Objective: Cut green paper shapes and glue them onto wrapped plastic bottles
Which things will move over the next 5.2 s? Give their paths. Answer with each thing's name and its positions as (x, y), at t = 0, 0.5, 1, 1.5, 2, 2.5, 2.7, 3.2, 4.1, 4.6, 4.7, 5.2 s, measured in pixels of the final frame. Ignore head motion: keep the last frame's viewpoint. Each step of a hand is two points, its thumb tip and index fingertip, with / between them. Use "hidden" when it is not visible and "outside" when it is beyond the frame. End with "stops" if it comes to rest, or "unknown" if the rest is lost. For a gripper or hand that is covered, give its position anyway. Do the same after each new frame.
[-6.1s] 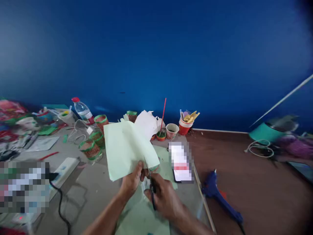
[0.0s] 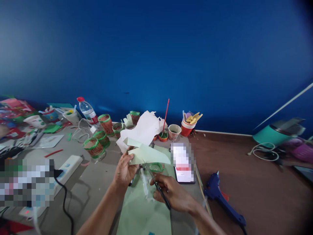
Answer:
black-handled scissors: (157, 186) (156, 184) (157, 180) (158, 179) (155, 179) (155, 179) (155, 179) (156, 180) (174, 166) (183, 161) (185, 160) (185, 159)
large light green paper sheet: (149, 154) (149, 153) (151, 155) (153, 156) (153, 156) (153, 155) (153, 155) (155, 157) (164, 144) (180, 148) (173, 151) (173, 151)
left hand: (133, 154)/(131, 147) (134, 153)/(132, 146) (138, 156)/(137, 147) (140, 158)/(140, 151) (140, 157)/(140, 151) (139, 158)/(139, 151) (139, 158)/(138, 149) (141, 159)/(140, 151) (139, 156)/(139, 148) (139, 155)/(136, 151) stops
right hand: (153, 197)/(151, 188) (149, 194)/(150, 186) (151, 186)/(150, 183) (152, 185)/(151, 182) (148, 188)/(150, 182) (147, 188)/(150, 184) (147, 187)/(151, 185) (147, 187)/(150, 183) (167, 165)/(165, 162) (183, 157)/(176, 155) (189, 154)/(178, 154) (187, 154)/(178, 153)

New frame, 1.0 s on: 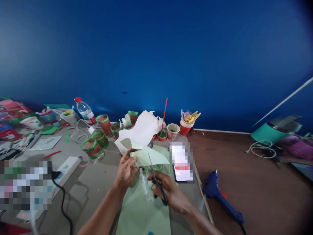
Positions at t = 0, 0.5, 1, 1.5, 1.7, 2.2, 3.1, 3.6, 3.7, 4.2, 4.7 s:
black-handled scissors: (156, 180) (156, 178) (154, 179) (154, 179) (154, 179) (154, 179) (172, 165) (181, 161) (184, 159) (184, 158) (185, 155)
large light green paper sheet: (149, 155) (151, 156) (151, 156) (151, 155) (151, 155) (153, 157) (162, 143) (178, 148) (171, 150) stops
right hand: (149, 186)/(149, 183) (150, 185)/(149, 182) (146, 188)/(149, 182) (146, 188)/(149, 183) (146, 187)/(150, 185) (146, 187)/(149, 183) (166, 165)/(164, 162) (181, 156)/(175, 155) (187, 153)/(177, 153) (185, 153)/(177, 152) (191, 151)/(178, 154)

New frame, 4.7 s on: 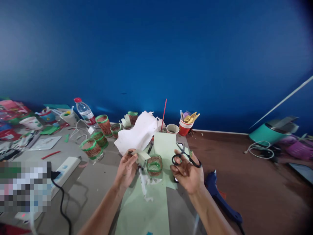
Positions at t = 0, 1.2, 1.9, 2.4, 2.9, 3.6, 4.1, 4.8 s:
black-handled scissors: (184, 155) (156, 179) (155, 185) (156, 178) stops
small light green paper piece: (141, 157) (138, 152) (143, 154) (145, 156) (147, 159) stops
left hand: (137, 154)/(135, 152) (140, 156)/(140, 163) (144, 158)/(141, 159) (145, 159)/(141, 163) (147, 162)/(144, 165) (146, 160)/(144, 162) (148, 162)/(147, 161) (146, 160)/(144, 162)
right hand: (190, 151)/(176, 155) (149, 186)/(147, 178) (149, 187)/(148, 183) (150, 184)/(148, 177) (151, 182)/(149, 179) (148, 182)/(148, 177) (149, 182)/(149, 180) (150, 182)/(149, 180)

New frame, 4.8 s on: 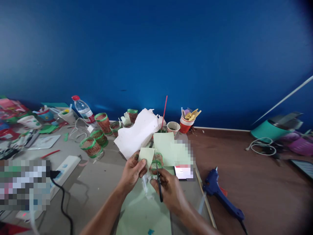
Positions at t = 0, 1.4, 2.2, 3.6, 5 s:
black-handled scissors: (158, 177) (155, 180) (150, 185) (155, 185) (156, 181)
left hand: (147, 158)/(144, 160) (136, 152)/(133, 149) (133, 151)/(132, 149) (140, 155)/(138, 151) (144, 159)/(145, 163)
right hand: (151, 180)/(150, 178) (149, 186)/(150, 184) (147, 193)/(148, 196) (148, 190)/(149, 188) (147, 187)/(150, 184)

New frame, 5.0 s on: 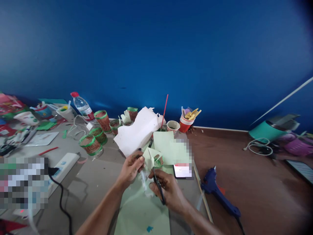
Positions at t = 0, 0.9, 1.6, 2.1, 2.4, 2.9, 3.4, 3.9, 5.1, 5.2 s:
left hand: (145, 157)/(145, 161) (145, 158)/(145, 157) (145, 155)/(144, 157) (142, 152)/(141, 147) (142, 152)/(141, 147) (145, 156)/(143, 147) (142, 154)/(143, 152) (145, 157)/(144, 161) (146, 158)/(146, 162) (145, 157)/(146, 162)

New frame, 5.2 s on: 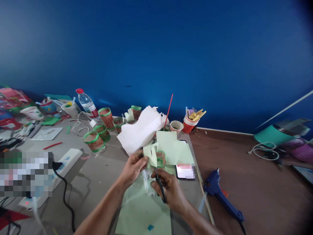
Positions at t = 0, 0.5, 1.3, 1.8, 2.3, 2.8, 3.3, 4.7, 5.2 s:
small light green paper piece: (150, 155) (150, 155) (149, 154) (147, 155) (147, 154) (150, 154) (151, 157) (148, 154) (144, 154)
left hand: (149, 156)/(149, 161) (150, 155)/(149, 161) (149, 155)/(148, 158) (149, 154)/(146, 159) (148, 155)/(144, 158) (149, 156)/(146, 161) (151, 159)/(149, 164) (146, 155)/(144, 161) (144, 154)/(142, 157)
right hand: (149, 182)/(152, 180) (149, 184)/(152, 181) (151, 182)/(152, 180) (151, 184)/(151, 181) (152, 184)/(151, 179) (152, 183)/(152, 178) (152, 182)/(153, 178) (151, 189)/(152, 184) (162, 189)/(154, 185)

